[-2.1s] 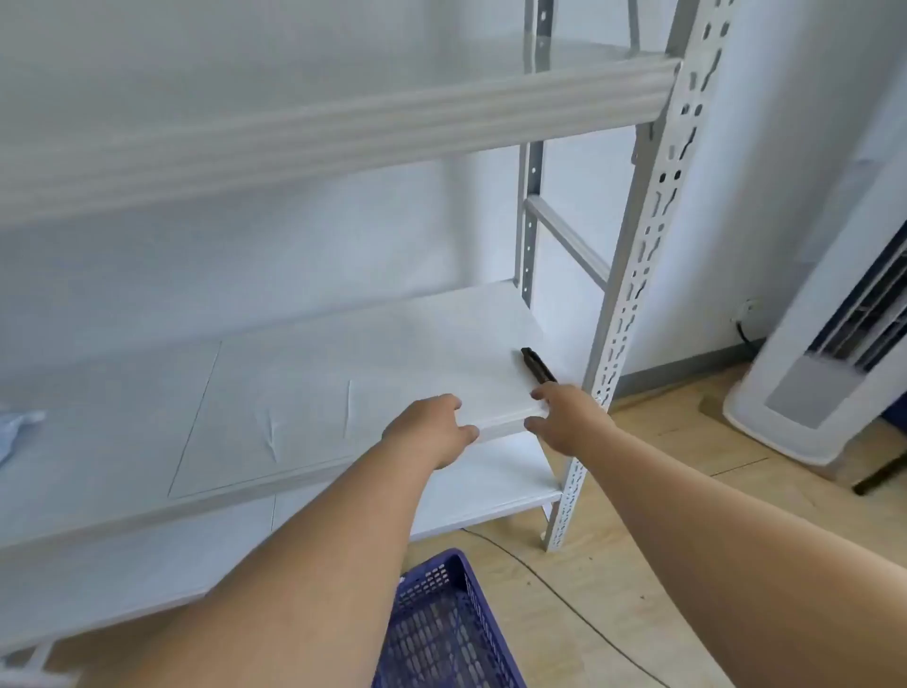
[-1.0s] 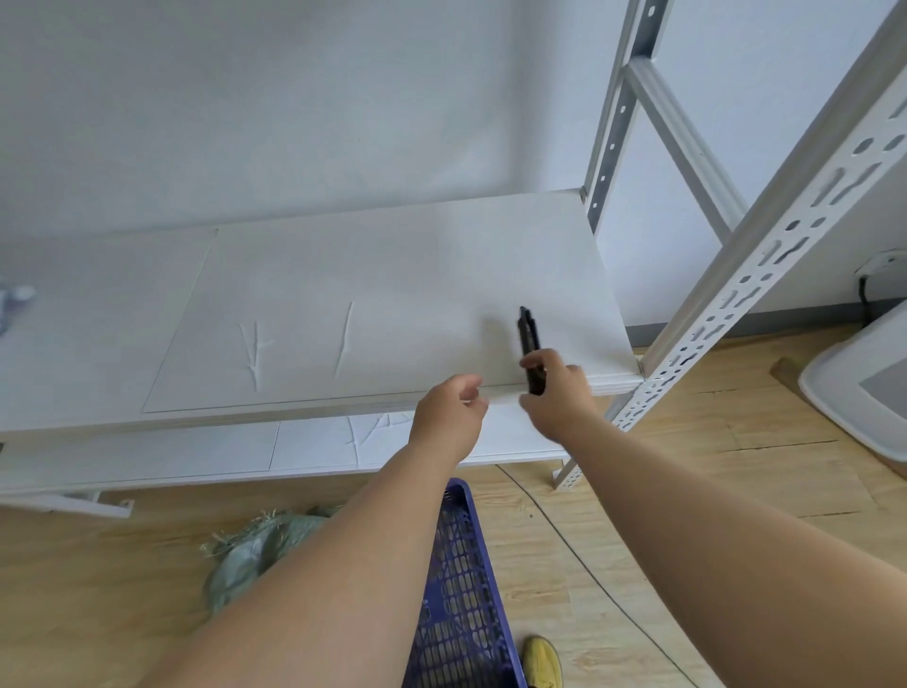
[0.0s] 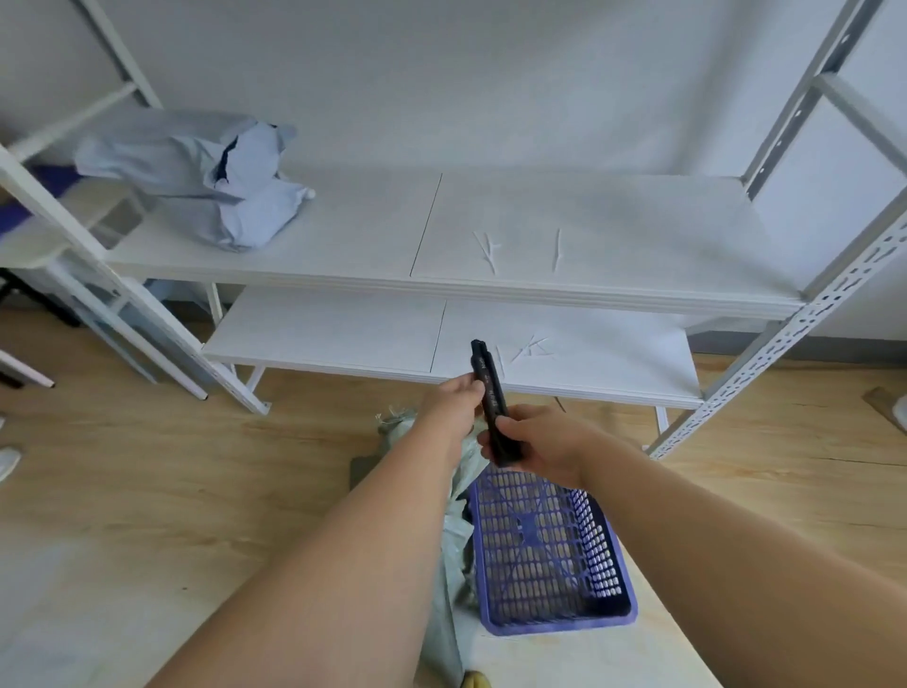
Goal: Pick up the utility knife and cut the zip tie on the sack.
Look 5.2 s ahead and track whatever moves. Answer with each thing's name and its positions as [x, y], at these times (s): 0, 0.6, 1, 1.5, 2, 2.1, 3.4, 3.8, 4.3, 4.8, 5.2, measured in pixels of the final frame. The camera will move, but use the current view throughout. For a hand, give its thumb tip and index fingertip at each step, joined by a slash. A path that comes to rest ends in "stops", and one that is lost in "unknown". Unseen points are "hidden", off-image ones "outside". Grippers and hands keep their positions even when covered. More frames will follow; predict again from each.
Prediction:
black utility knife: [495, 403] [557, 470] [542, 498] [440, 518] [437, 526] [446, 515] [450, 474] [455, 446] [423, 474] [436, 462] [415, 445]
green woven sack: [432, 511] [432, 511] [432, 511] [432, 511] [432, 511] [432, 511] [413, 516] [418, 511] [394, 534] [398, 527] [394, 514]
white zip tie: hidden hidden hidden hidden hidden hidden [433, 503] [433, 503] [399, 504] [386, 486] [371, 481]
left hand: [481, 388]/[488, 381] [543, 452]/[551, 453] [531, 485]/[534, 480] [423, 507]/[428, 506] [420, 517]/[428, 515] [429, 505]/[436, 502] [439, 502]/[421, 470] [442, 486]/[436, 458] [397, 495]/[388, 472] [395, 477]/[391, 466] [378, 474]/[363, 469]
right hand: [495, 423]/[479, 423] [558, 461]/[556, 501] [538, 485]/[540, 537] [434, 511]/[422, 531] [426, 513]/[418, 538] [436, 503]/[428, 527] [437, 488]/[442, 480] [442, 465]/[446, 457] [400, 485]/[407, 488] [410, 475]/[415, 474] [388, 463]/[392, 447]

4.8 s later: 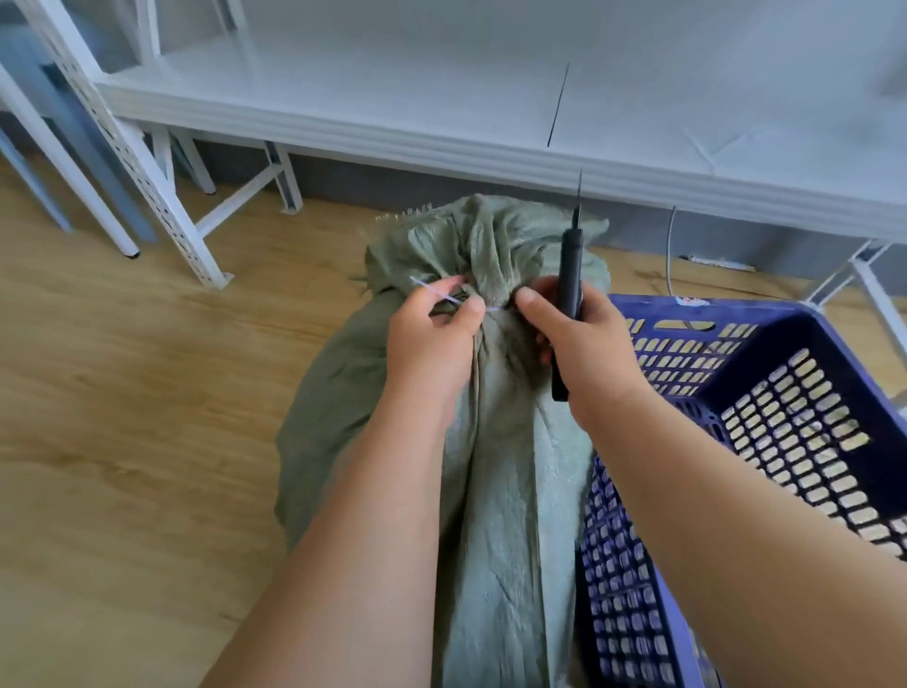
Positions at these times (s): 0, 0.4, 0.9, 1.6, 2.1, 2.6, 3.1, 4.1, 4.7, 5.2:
black utility knife: [568, 298] [525, 235] [525, 240] [540, 307] [578, 299] [544, 317] [562, 322] [547, 363] [548, 361] [583, 375]
green woven sack: [468, 426] [465, 389] [470, 395] [472, 402] [478, 417] [476, 441] [473, 444] [483, 428] [486, 426] [480, 422]
white zip tie: [456, 299] [413, 289] [442, 301] [481, 318] [481, 318] [472, 320] [476, 318] [480, 303] stops
left hand: [479, 293]/[467, 271] [430, 284]/[391, 279] [488, 343]/[445, 262] [506, 334]/[447, 247] [540, 365]/[484, 275] [489, 341]/[471, 299] [497, 335]/[492, 288] [491, 314]/[465, 284] stops
right hand: [521, 290]/[531, 292] [473, 230]/[490, 190] [479, 253]/[485, 235] [490, 316]/[498, 307] [512, 317]/[549, 301] [504, 300]/[507, 309] [524, 294]/[529, 298] [541, 357]/[536, 325] [536, 354]/[529, 318] [558, 319]/[546, 344]

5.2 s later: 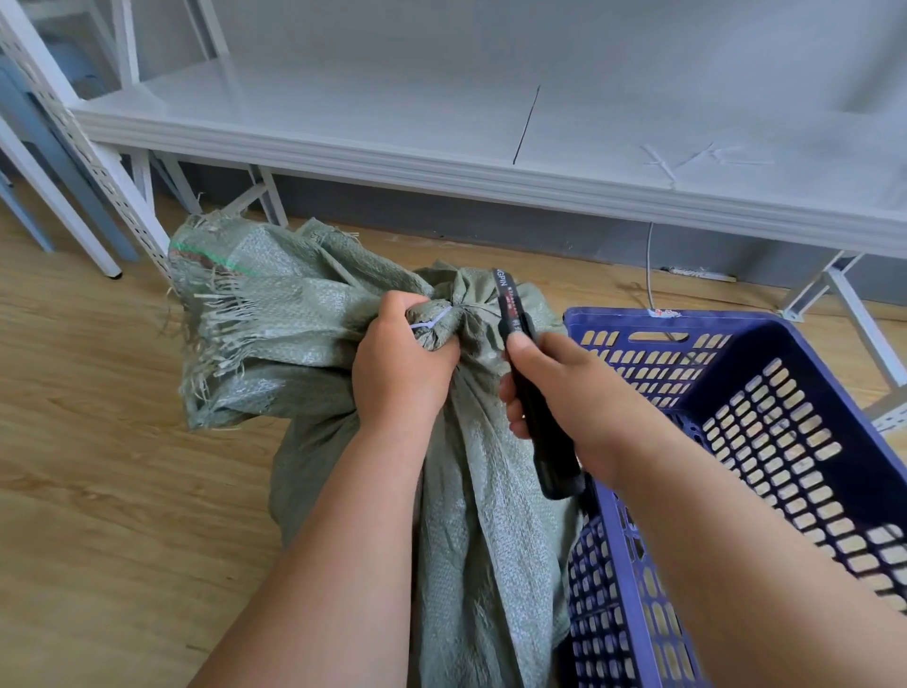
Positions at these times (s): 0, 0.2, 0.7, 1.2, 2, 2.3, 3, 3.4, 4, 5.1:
black utility knife: [536, 390] [523, 386] [506, 329] [521, 339] [517, 365] [520, 362] [526, 357] [526, 359] [519, 371] [531, 365]
green woven sack: [439, 440] [436, 440] [439, 440] [431, 453] [434, 463] [439, 471] [441, 466] [445, 471] stops
white zip tie: [434, 321] [433, 321] [438, 323] [442, 345] [461, 349] [457, 354] [459, 346] [457, 346] [453, 347] [464, 351]
left hand: [454, 331]/[428, 301] [463, 334]/[432, 295] [470, 330]/[445, 284] [475, 355]/[468, 317] [457, 337]/[475, 323] [468, 376]/[471, 317] [474, 342]/[477, 321] [467, 331]/[466, 337] [474, 354]/[466, 336] [480, 372]/[473, 318]
right hand: [509, 335]/[499, 360] [504, 343]/[482, 350] [454, 323]/[470, 303] [473, 332]/[494, 327] [473, 347]/[482, 336] [477, 347]/[488, 333] [483, 332]/[502, 332] [486, 335]/[509, 334] [476, 336]/[489, 342] [486, 346]/[505, 339]

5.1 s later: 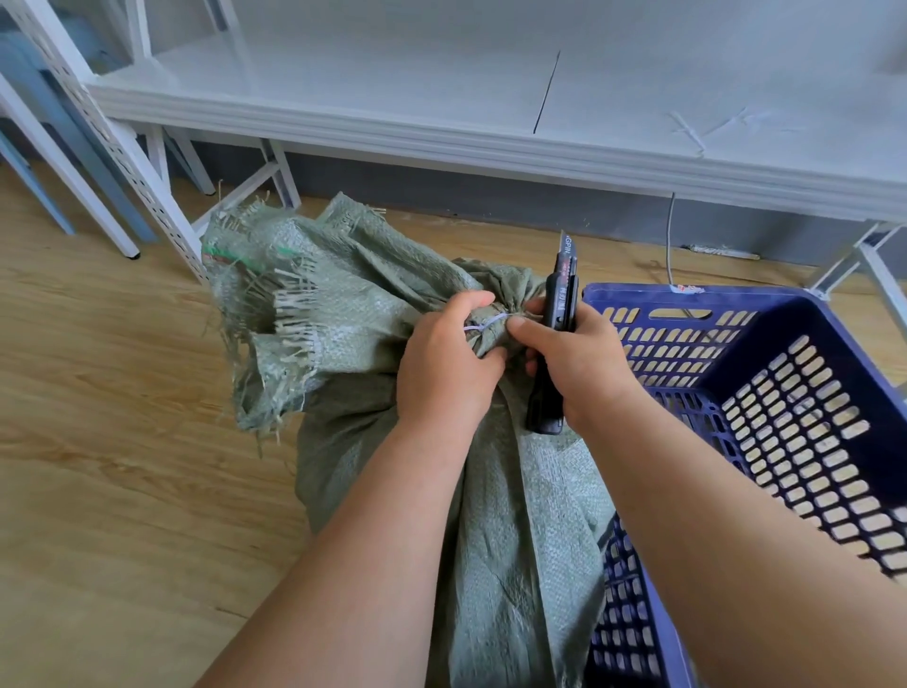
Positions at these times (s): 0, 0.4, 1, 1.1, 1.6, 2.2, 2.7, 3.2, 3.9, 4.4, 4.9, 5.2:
black utility knife: [554, 338] [553, 341] [545, 396] [545, 399] [546, 407] [544, 405] [540, 406] [545, 399] [546, 397] [547, 402] [561, 395] [561, 394]
white zip tie: [486, 323] [478, 325] [475, 312] stops
left hand: [502, 344]/[495, 290] [490, 342]/[480, 296] [480, 324]/[475, 284] [480, 323]/[476, 284] [484, 321]/[476, 285] [481, 327]/[471, 287] [482, 321]/[470, 283] [480, 324]/[470, 288] [491, 320]/[483, 290] [495, 319]/[481, 302] [498, 320]/[488, 313] [493, 316]/[484, 311]
right hand: [508, 319]/[527, 311] [514, 323]/[527, 312] [527, 359]/[513, 360] [522, 360]/[512, 368] [509, 359]/[509, 324] [504, 364]/[507, 327] [500, 358]/[500, 324] [501, 352]/[498, 322] [503, 347]/[503, 317] [505, 348]/[502, 319] [509, 342]/[509, 346] [511, 339]/[515, 360]

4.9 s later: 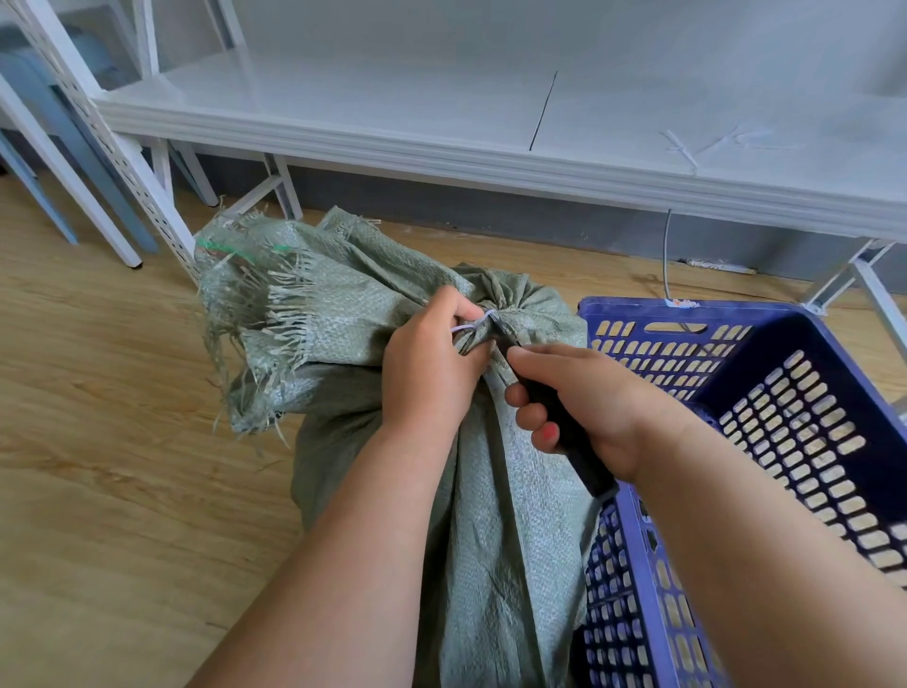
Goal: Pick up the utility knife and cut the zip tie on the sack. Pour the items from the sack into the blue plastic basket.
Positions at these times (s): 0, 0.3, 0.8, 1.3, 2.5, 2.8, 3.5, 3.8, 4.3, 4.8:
black utility knife: [553, 409] [553, 408] [549, 408] [552, 409] [551, 375] [576, 325] [560, 318] [660, 262] [790, 194] [736, 193]
green woven sack: [461, 447] [458, 447] [458, 445] [458, 447] [463, 448] [481, 433] [480, 415] stops
white zip tie: [475, 322] [470, 322] [472, 323] [473, 325] [466, 326] [496, 299] [484, 237] [603, 215] [714, 191] [723, 144]
left hand: [492, 333]/[481, 326] [487, 329]/[478, 325] [481, 337]/[479, 325] [473, 339]/[473, 326] [489, 340]/[480, 313] [519, 307]/[507, 268] [476, 228]/[481, 220] [607, 215]/[609, 205] [765, 153]/[747, 141] [696, 194]/[691, 183]
right hand: [502, 355]/[502, 360] [504, 353]/[508, 374] [502, 348]/[502, 363] [502, 351]/[503, 371] [507, 319]/[512, 340] [543, 308]/[550, 292] [514, 288]/[526, 288] [622, 205]/[621, 211] [740, 172]/[748, 179] [719, 158]/[724, 175]

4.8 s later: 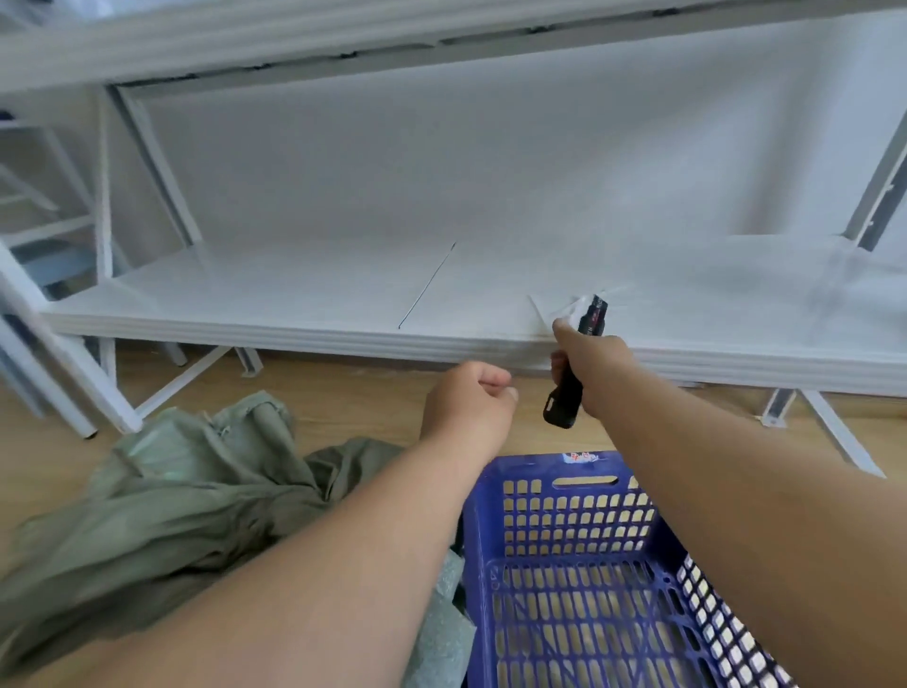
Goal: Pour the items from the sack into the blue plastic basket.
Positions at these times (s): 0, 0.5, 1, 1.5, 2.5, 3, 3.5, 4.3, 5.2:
black utility knife: [575, 363] [408, 550] [303, 497] [587, 585] [526, 664] [423, 602] [448, 517] [402, 562] [380, 585]
green woven sack: [213, 525] [213, 525] outside [230, 680] outside outside outside outside outside
left hand: [512, 381]/[511, 369] [295, 511]/[305, 488] [179, 519]/[200, 525] [479, 526]/[486, 449] outside/[462, 649] [300, 597]/[319, 545] [286, 634]/[275, 637] [330, 638]/[331, 635] [255, 678]/[266, 651]
right hand: [553, 332]/[559, 348] [390, 534]/[375, 529] [226, 538]/[305, 477] [562, 547]/[584, 554] [470, 624]/[502, 621] [362, 606]/[416, 594] [400, 523]/[430, 508] [341, 608]/[401, 546] [350, 601]/[370, 584]

